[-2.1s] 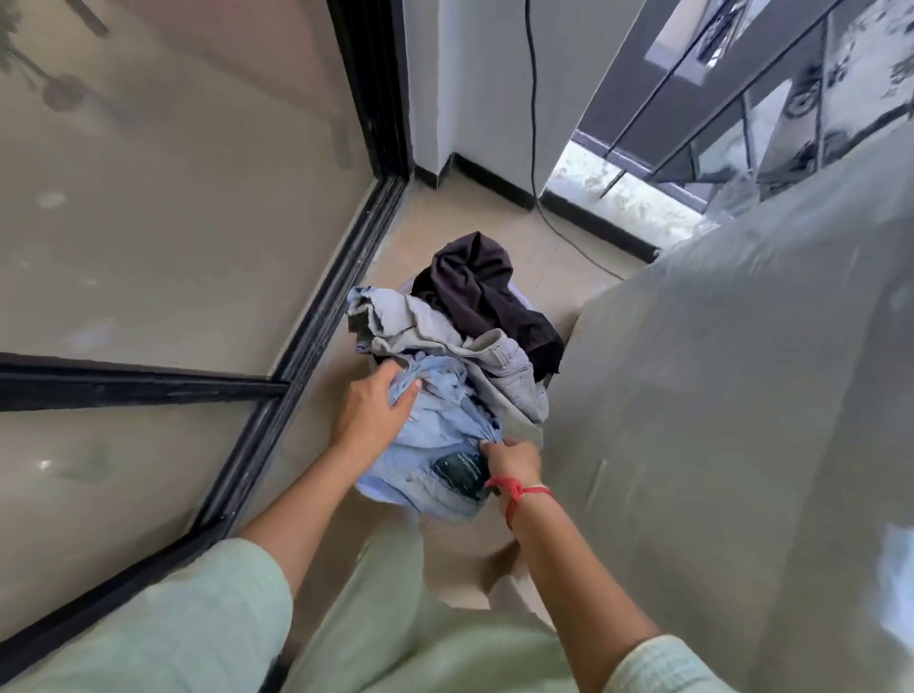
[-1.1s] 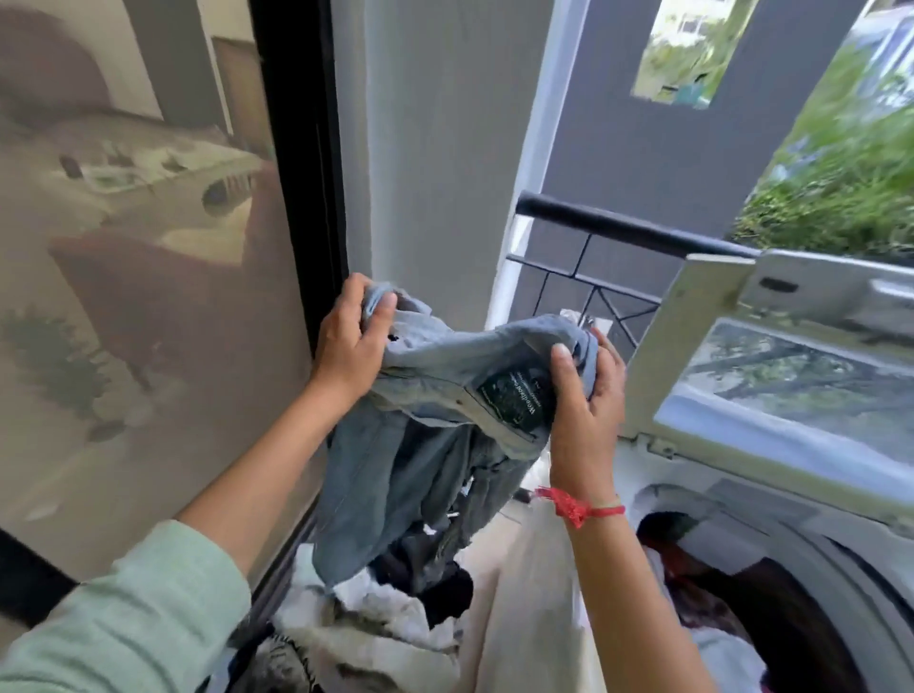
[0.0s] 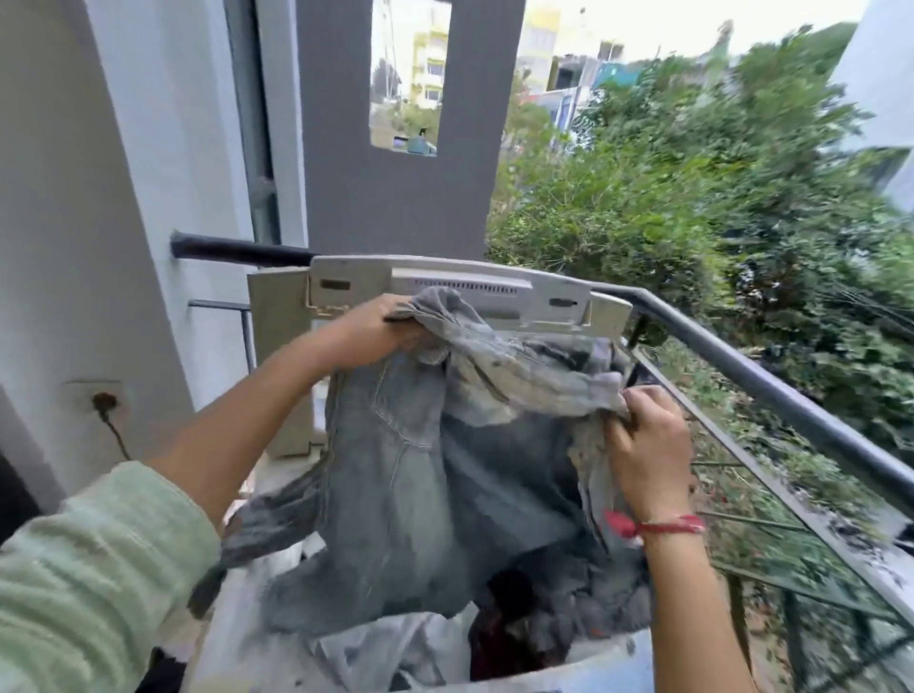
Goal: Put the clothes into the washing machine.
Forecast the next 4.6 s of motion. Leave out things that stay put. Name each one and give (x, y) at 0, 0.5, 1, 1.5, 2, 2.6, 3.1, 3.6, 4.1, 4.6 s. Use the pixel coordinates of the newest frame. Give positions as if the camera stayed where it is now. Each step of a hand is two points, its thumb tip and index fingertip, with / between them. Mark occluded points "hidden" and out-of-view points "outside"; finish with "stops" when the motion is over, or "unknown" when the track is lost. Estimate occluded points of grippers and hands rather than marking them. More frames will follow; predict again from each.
light blue denim shirt: (457, 479) (432, 573) (406, 571) (434, 585) (435, 611) (421, 655) (426, 656) (416, 631) stops
left hand: (453, 331)/(456, 322) (367, 510)/(377, 464) (317, 522)/(337, 499) (371, 533)/(364, 521) (368, 672)/(363, 660) (391, 680)/(403, 594) (418, 655)/(406, 611) (382, 503)/(385, 471) outside outside
right hand: (618, 408)/(616, 411) (524, 531)/(521, 536) (509, 519)/(501, 515) (548, 573)/(518, 554) (489, 654)/(482, 646) (451, 666)/(437, 593) (461, 650)/(442, 593) (408, 521)/(419, 480) outside outside

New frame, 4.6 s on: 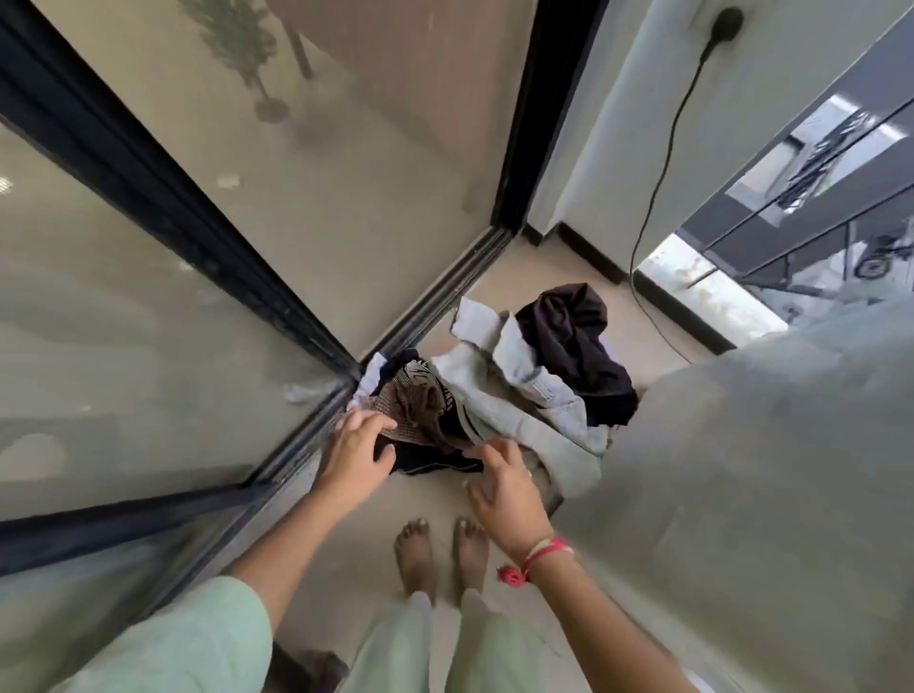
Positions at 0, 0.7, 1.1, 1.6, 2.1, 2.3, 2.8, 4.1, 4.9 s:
brown checkered cloth: (410, 407) (410, 411) (399, 425) (364, 455) outside hidden hidden hidden hidden
black printed T-shirt: (426, 440) (417, 388) (409, 398) (398, 414) outside hidden hidden outside outside
left hand: (390, 451)/(391, 432) (400, 438)/(395, 396) (390, 427)/(379, 402) (350, 448)/(345, 417) (687, 404)/(695, 265) unknown
right hand: (469, 484)/(460, 457) (421, 425)/(443, 389) (413, 437)/(421, 433) (401, 483)/(409, 432) outside unknown

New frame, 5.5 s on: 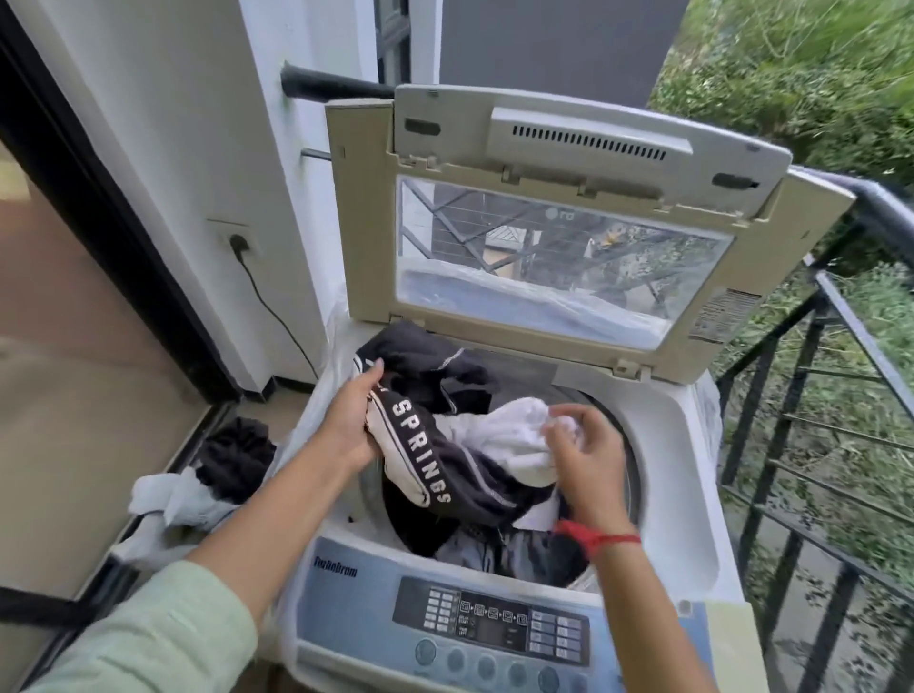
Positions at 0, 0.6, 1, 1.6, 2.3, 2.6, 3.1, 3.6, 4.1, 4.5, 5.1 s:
black printed T-shirt: (428, 436) (391, 353) (407, 361) (479, 411) (552, 417) (480, 502) (475, 484) stops
white cloth: (507, 436) (517, 422) (513, 529) (513, 529) (513, 529) hidden hidden hidden hidden hidden hidden
beige jeans: (169, 514) (169, 514) (169, 514) (169, 514) (169, 514) (169, 514) (169, 514) (169, 514) (169, 514) (169, 514) (113, 474)
left hand: (389, 362)/(415, 365) (369, 234)/(380, 224) (400, 244)/(414, 233) (454, 401)/(446, 336) (449, 437)/(471, 418) (444, 519)/(462, 511) (413, 434)/(427, 422) (150, 448)/(148, 425) (26, 524)/(37, 511) (108, 542)/(117, 523) (136, 569)/(128, 553)
right hand: (548, 429)/(547, 417) (630, 393)/(611, 373) (563, 450)/(561, 431) (632, 307)/(622, 286) (630, 471)/(598, 461) (536, 551)/(530, 556) (492, 501)/(490, 490) (248, 420)/(234, 414) (140, 453)/(139, 450) (174, 535)/(208, 482) (202, 514)/(195, 508)

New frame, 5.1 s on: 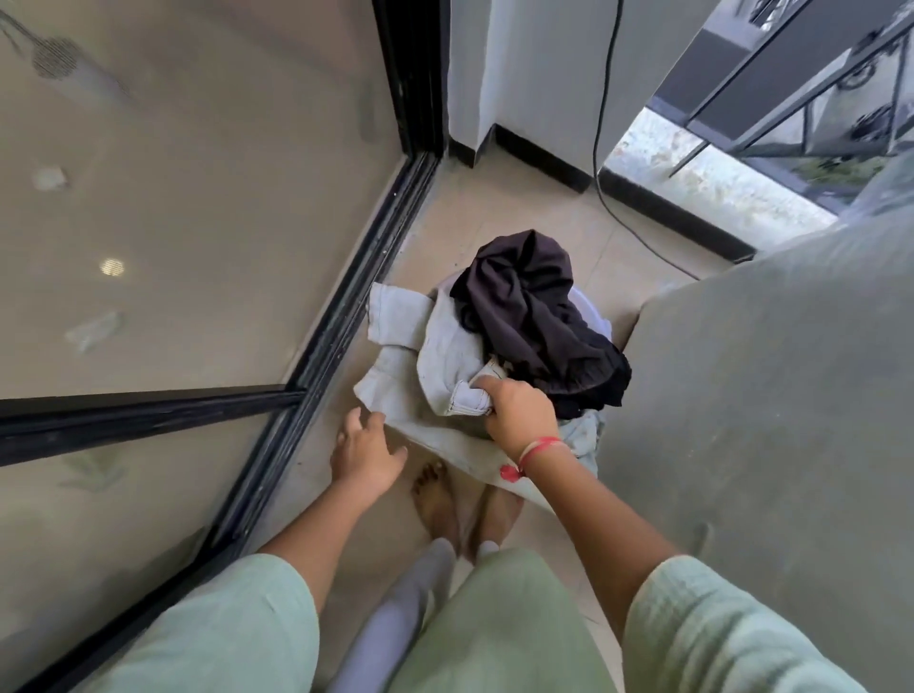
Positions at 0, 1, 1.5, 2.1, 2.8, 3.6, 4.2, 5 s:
left hand: (404, 446)/(382, 411) (602, 461)/outside unknown

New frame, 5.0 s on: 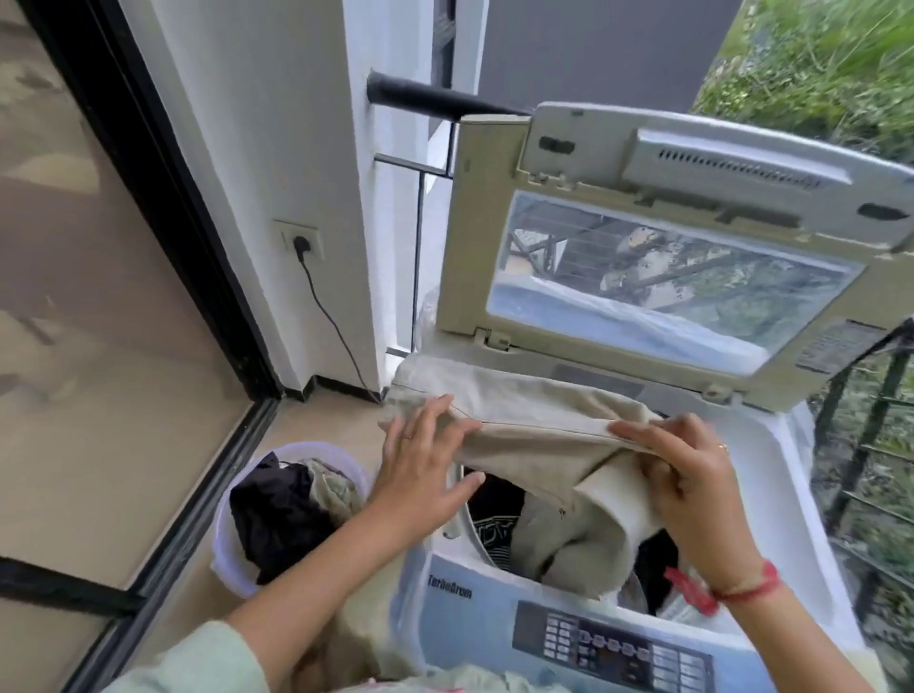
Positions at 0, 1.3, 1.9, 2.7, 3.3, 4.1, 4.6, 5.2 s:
beige jeans: (557, 464) (535, 508) (540, 523) (605, 534) stops
dark purple-black garment: (274, 514) (274, 514) (274, 514) (274, 514) (274, 514) (270, 517) (251, 466) (324, 257)
left hand: (491, 471)/(483, 421) (490, 579)/(517, 491) (521, 553)/(521, 504) (319, 483)/(297, 458) (169, 519)/(167, 506) (241, 499)/(240, 502) (200, 445)/(198, 448) (270, 269)/(273, 269)
right hand: (659, 466)/(617, 432) (537, 573)/(550, 505) (567, 580)/(552, 519) (432, 474)/(421, 468) (255, 485)/(260, 481) (303, 527)/(302, 521) (288, 471)/(289, 450) (335, 169)/(346, 162)

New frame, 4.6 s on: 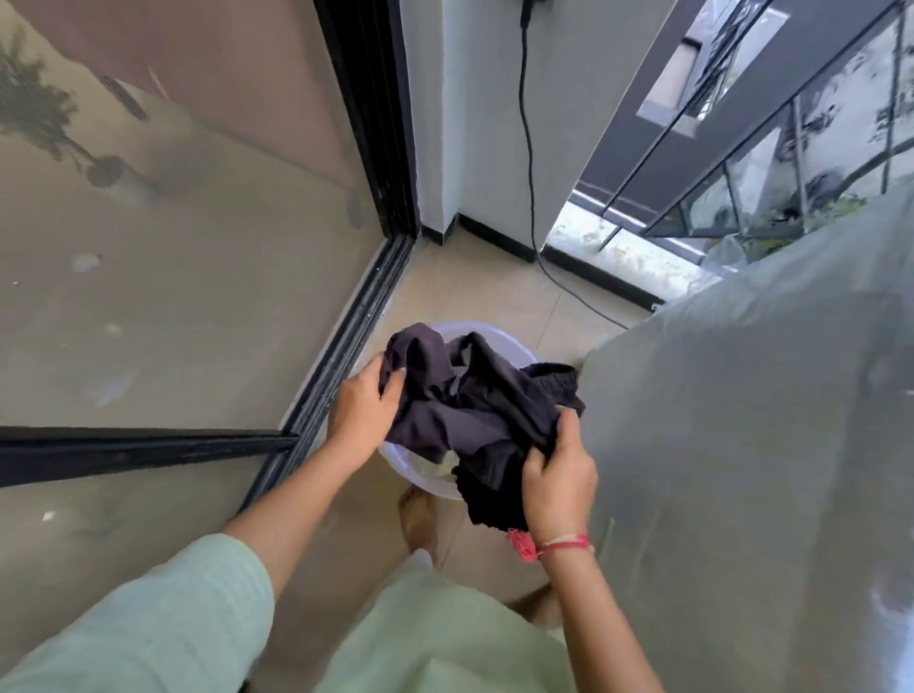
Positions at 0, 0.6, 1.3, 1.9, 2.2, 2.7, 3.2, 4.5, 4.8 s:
dark purple-black garment: (478, 414) hidden outside (892, 492) outside outside outside outside outside
left hand: (402, 365)/(393, 362) outside outside outside/(741, 414) outside outside (909, 594)/outside outside/(866, 548) (377, 441)/(382, 428)

